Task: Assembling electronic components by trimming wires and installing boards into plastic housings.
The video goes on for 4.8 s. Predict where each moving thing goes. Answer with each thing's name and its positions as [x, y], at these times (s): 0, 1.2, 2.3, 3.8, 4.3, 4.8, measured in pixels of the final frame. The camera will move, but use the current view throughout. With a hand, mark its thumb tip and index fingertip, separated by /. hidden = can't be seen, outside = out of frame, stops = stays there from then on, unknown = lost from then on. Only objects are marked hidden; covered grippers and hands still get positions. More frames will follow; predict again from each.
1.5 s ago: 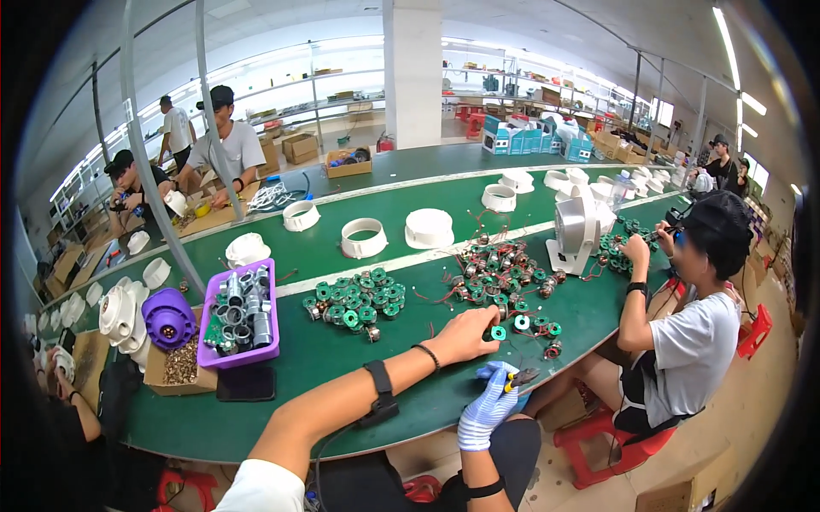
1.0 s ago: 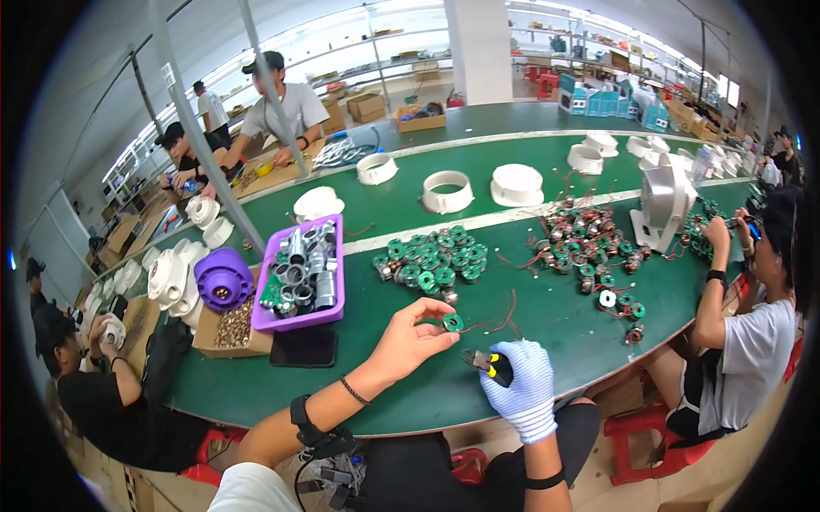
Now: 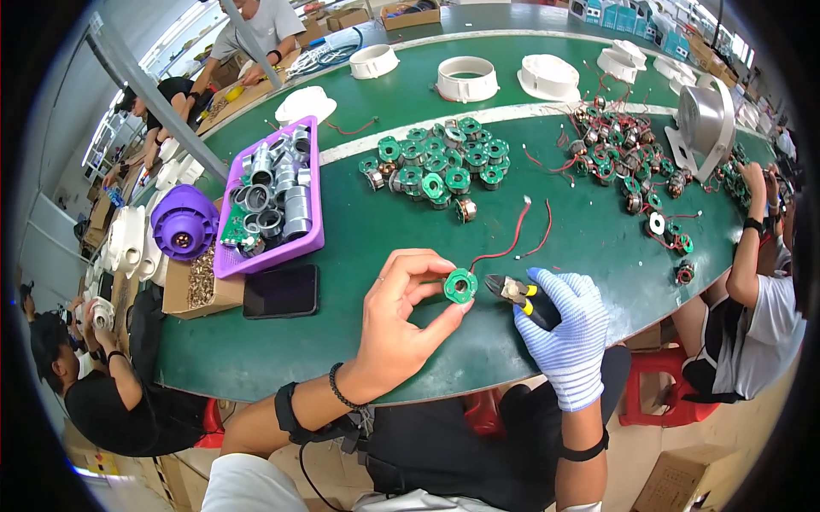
yellow and black wire cutters: [520, 294] [519, 297] [521, 301] [599, 270] [603, 280] [612, 288]
copper coil with round green board: [460, 285] [466, 295] [472, 301] hidden hidden hidden
bunch of red wire offcuts: [512, 243] [526, 251] [543, 263] [562, 322] [562, 322] [585, 264]
left hand: [464, 307]/[450, 266] [462, 310]/[453, 280] [468, 315]/[459, 284] [516, 308]/[514, 228] [527, 273]/[524, 258] [531, 266]/[525, 239]
right hand: [524, 313]/[536, 275] [524, 312]/[536, 278] [520, 317]/[533, 286] [583, 275]/[611, 256] [581, 282]/[613, 264] [590, 283]/[618, 270]

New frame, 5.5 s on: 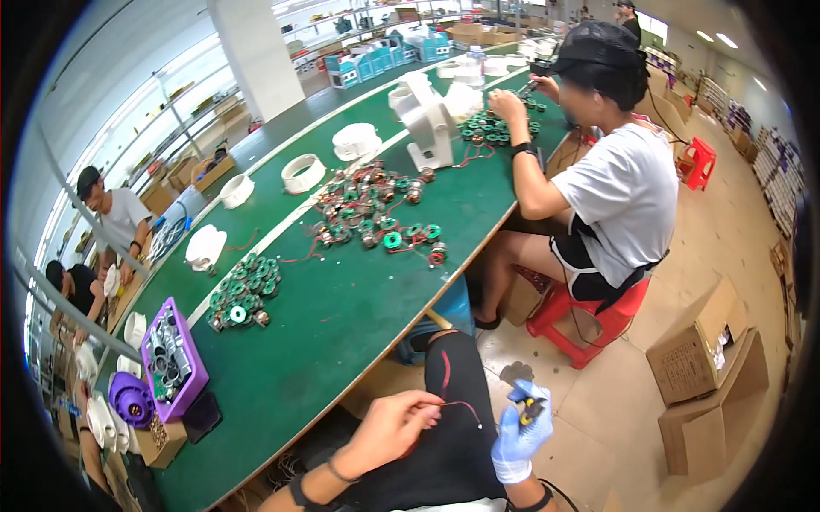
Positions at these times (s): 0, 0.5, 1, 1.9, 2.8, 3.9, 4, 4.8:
yellow and black wire cutters: [529, 408] [562, 449] [520, 405] [314, 327] [310, 342] [313, 353] stops
red wire with white connector: hidden hidden hidden hidden [263, 379] [277, 347] [278, 348] [292, 350]
left hand: [430, 406]/[436, 399] [504, 243]/[507, 249] [421, 373]/[427, 383] [238, 256]/[245, 248] [272, 376]/[261, 344] [277, 375]/[269, 351] stops
right hand: [504, 403]/[518, 388] [550, 444]/[555, 434] [504, 406]/[506, 396] [310, 334]/[316, 314] [315, 352]/[316, 332] [325, 363]/[319, 338] [325, 362]/[318, 338] [319, 366]/[321, 345]

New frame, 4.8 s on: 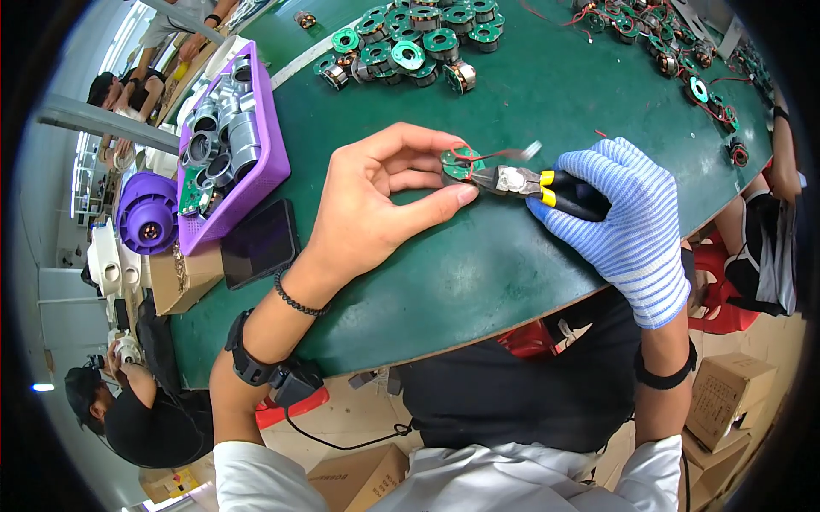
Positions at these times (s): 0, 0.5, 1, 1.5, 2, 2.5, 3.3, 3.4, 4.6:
yellow and black wire cutters: [539, 186] [536, 182] [539, 189] [578, 146] [561, 142] [578, 132] [609, 129] [611, 133] [541, 180]
copper coil with round green board: [460, 164] [461, 164] [469, 169] [440, 156] [362, 31] hidden hidden hidden hidden
copper coil with round green board: [305, 19] [305, 19] [305, 19] [305, 19] [305, 19] [305, 19] hidden hidden [455, 149]
red wire with white connector: [502, 154] [502, 159] [484, 171] [578, 150] [558, 149] [535, 148] [458, 112] stops
left hand: [463, 197]/[461, 145] [464, 198]/[461, 146] [470, 204]/[467, 150] [447, 185]/[436, 136] [396, 43]/[376, 8] [537, 154]/[533, 137] outside outside/[371, 1] [460, 182]/[448, 130]
right hand: [544, 204]/[564, 168] [557, 200]/[564, 154] [549, 207]/[565, 170] [571, 167]/[598, 147] [562, 164]/[585, 145] [573, 152]/[603, 131] [594, 150]/[625, 128] [593, 152]/[626, 130] [547, 204]/[562, 155]

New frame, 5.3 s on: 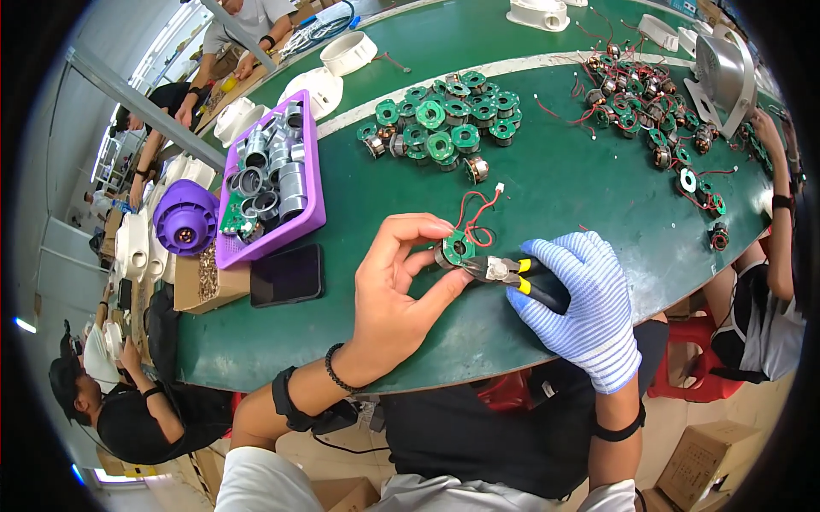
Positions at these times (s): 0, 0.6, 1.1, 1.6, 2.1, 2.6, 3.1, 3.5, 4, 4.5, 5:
yellow and black wire cutters: [518, 274] [521, 278] [541, 251] [561, 216] [557, 177] [632, 197] [661, 212] [620, 257] [523, 270] [531, 251] [648, 178]
copper coil with round green board: [456, 250] [460, 255] [461, 250] [438, 222] [412, 168] hidden hidden hidden hidden hidden hidden
red wire with white connector: [482, 224] [500, 240] [551, 248] [577, 227] hidden hidden hidden hidden hidden hidden hidden
white plastic housing: hidden hidden [187, 351] [187, 351] [187, 351] [187, 351] [187, 351] [221, 325] [204, 335] [222, 341] [413, 209]
left hand: [468, 279]/[445, 233] [469, 282]/[451, 237] [470, 275]/[453, 231] [454, 242]/[447, 200] [429, 182]/[411, 151] [382, 133]/[363, 109] [296, 306]/[299, 292] [195, 344]/[205, 346] [184, 351]/[190, 338] [176, 367]/[161, 311] [368, 248]/[366, 163]
right hand: [520, 292]/[535, 253] [518, 296]/[533, 260] [534, 275]/[552, 237] [558, 244]/[594, 185] [551, 185]/[536, 159] [658, 196]/[623, 162] [669, 216]/[647, 201] [588, 255]/[584, 258] [518, 273]/[515, 243] [538, 260]/[541, 221] [630, 188]/[610, 161]

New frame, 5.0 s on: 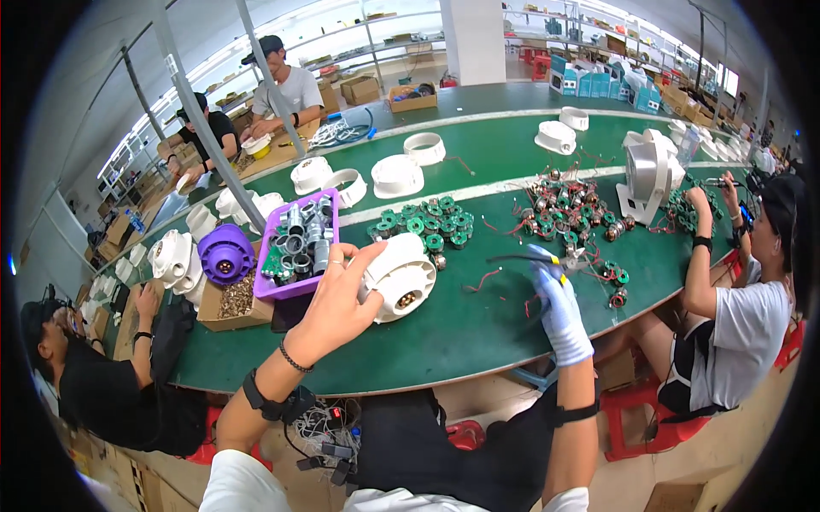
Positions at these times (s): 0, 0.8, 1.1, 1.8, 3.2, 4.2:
yellow and black wire cutters: [553, 266] [535, 253] [544, 262] [552, 281] [542, 282] [427, 306]
white plastic housing: [398, 278] [405, 270] [410, 268] [378, 264] [397, 267] [401, 267]
left hand: [371, 296]/[377, 250] [425, 282]/[401, 239] [432, 284]/[414, 241] [447, 297]/[430, 257] [411, 252]/[407, 230] [425, 259]/[413, 228]
right hand: [537, 273]/[528, 258] [545, 223]/[525, 205] [571, 234]/[537, 214] [585, 258]/[548, 230] [519, 289]/[532, 292] [422, 324]/[429, 329]

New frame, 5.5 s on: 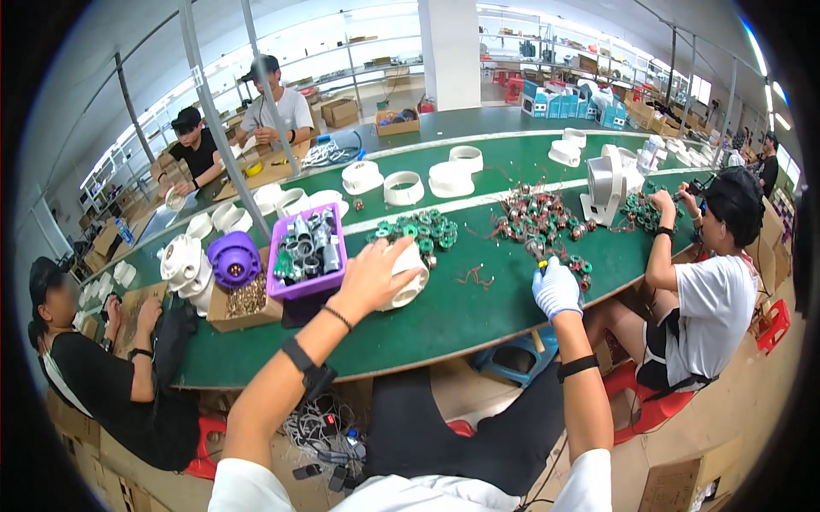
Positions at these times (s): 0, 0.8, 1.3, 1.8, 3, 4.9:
yellow and black wire cutters: [542, 262] [544, 274] [551, 282] [537, 275] [419, 327] hidden
white plastic housing: [404, 275] [391, 158] [436, 148] [436, 148] [436, 148] hidden
white plastic housing: [363, 177] [370, 174] [373, 173] [351, 184] [385, 264] [381, 277]
left hand: [417, 270]/[408, 240] [373, 150]/[376, 160] [392, 165]/[386, 161] [330, 183]/[326, 185] [392, 268]/[380, 239] [416, 248]/[389, 232]
right hand: [540, 271]/[549, 270] [545, 285]/[562, 267] [545, 291]/[562, 272] [529, 281]/[548, 266] [417, 340]/[408, 339] [405, 312]/[409, 305]

